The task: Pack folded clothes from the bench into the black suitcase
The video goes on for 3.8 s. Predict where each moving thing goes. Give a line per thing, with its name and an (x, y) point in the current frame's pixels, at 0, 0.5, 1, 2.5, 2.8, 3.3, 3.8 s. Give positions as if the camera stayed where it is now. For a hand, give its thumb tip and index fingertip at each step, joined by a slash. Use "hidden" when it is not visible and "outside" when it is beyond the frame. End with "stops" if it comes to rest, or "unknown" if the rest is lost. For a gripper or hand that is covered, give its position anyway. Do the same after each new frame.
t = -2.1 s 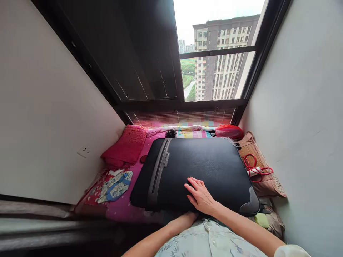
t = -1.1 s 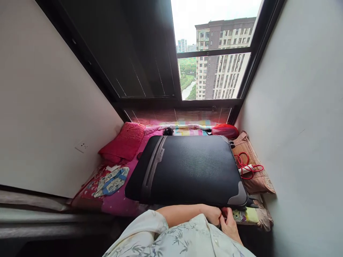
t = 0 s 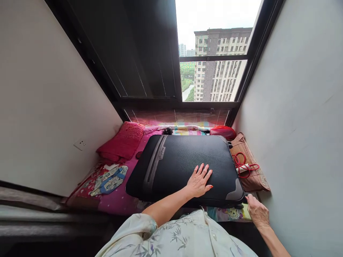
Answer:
black suitcase: (186, 168) (188, 169) (188, 169) (197, 168) (200, 168) stops
left hand: (213, 187)/(212, 171) (213, 189)/(212, 172) (210, 191)/(211, 172) (210, 184)/(210, 173) (165, 161)/(164, 154) (157, 158)/(154, 161) (159, 157)/(153, 160)
right hand: (247, 197)/(248, 203) (239, 169)/(240, 171) (231, 151)/(232, 152) (227, 144)/(226, 147) stops

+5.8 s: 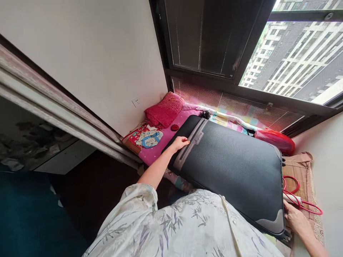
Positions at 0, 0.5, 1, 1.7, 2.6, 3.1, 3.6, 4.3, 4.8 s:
black suitcase: (229, 168) (225, 166) (221, 161) (219, 160) (220, 161) (221, 162) (221, 163) (220, 161) (218, 160)
left hand: (191, 142)/(188, 143) (190, 142)/(188, 144) (188, 147)/(189, 144) (181, 159)/(187, 144) (195, 135)/(198, 127) (203, 121)/(205, 119) (201, 124)/(205, 123) (186, 160)/(194, 138) (178, 165)/(190, 148)

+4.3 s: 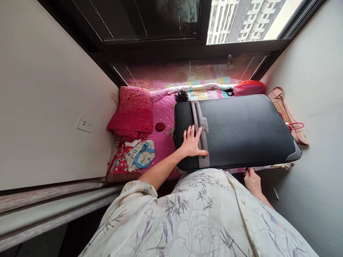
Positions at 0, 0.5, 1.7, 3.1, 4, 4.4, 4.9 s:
black suitcase: (235, 133) (233, 133) (232, 135) (236, 134) (230, 132) (227, 132) (225, 132)
left hand: (207, 152)/(200, 127) (203, 162)/(203, 138) unknown
right hand: (246, 171)/(244, 171) (238, 172)/(237, 174) (194, 178)/(194, 178) (222, 159)/(218, 148) (219, 158)/(217, 148) stops

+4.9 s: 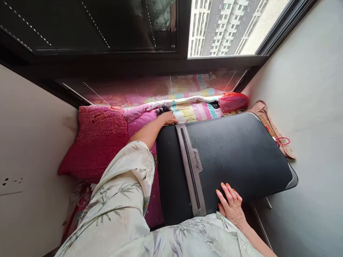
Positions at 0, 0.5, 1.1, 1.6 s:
black suitcase: (222, 164) (229, 163) (236, 177) (232, 175)
left hand: (175, 124)/(174, 124) (173, 124)/(177, 124) (203, 192)/(201, 186) (205, 196)/(200, 187)
right hand: (221, 201)/(216, 190) (221, 201)/(217, 190) (226, 203)/(222, 193) (256, 169)/(253, 157)

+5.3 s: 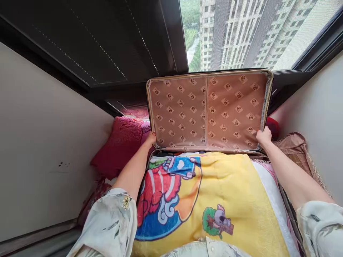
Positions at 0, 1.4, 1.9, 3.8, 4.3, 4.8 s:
black suitcase: (212, 178) (213, 188) stops
yellow cartoon blanket: (206, 203) (204, 196) (209, 205) hidden (60, 224) hidden
left hand: (158, 132)/(157, 134) (158, 216)/(155, 200) (148, 225)/(155, 217) unknown
right hand: (257, 132)/(258, 129) (255, 231)/(275, 211) outside/(211, 239) unknown

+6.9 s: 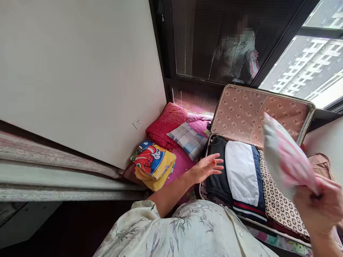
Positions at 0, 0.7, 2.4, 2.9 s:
pink cartoon girl cushion: (287, 158) (160, 131) (160, 131) hidden
folded white and navy jacket: (244, 177) (244, 177) (269, 176) (215, 148)
left hand: (214, 162)/(220, 155) (163, 150)/(161, 153) (260, 172)/(256, 166) (186, 155)/(181, 144)
right hand: (299, 184)/(304, 177) (217, 179)/(212, 169) (280, 192)/(274, 188) (266, 188)/(260, 183)

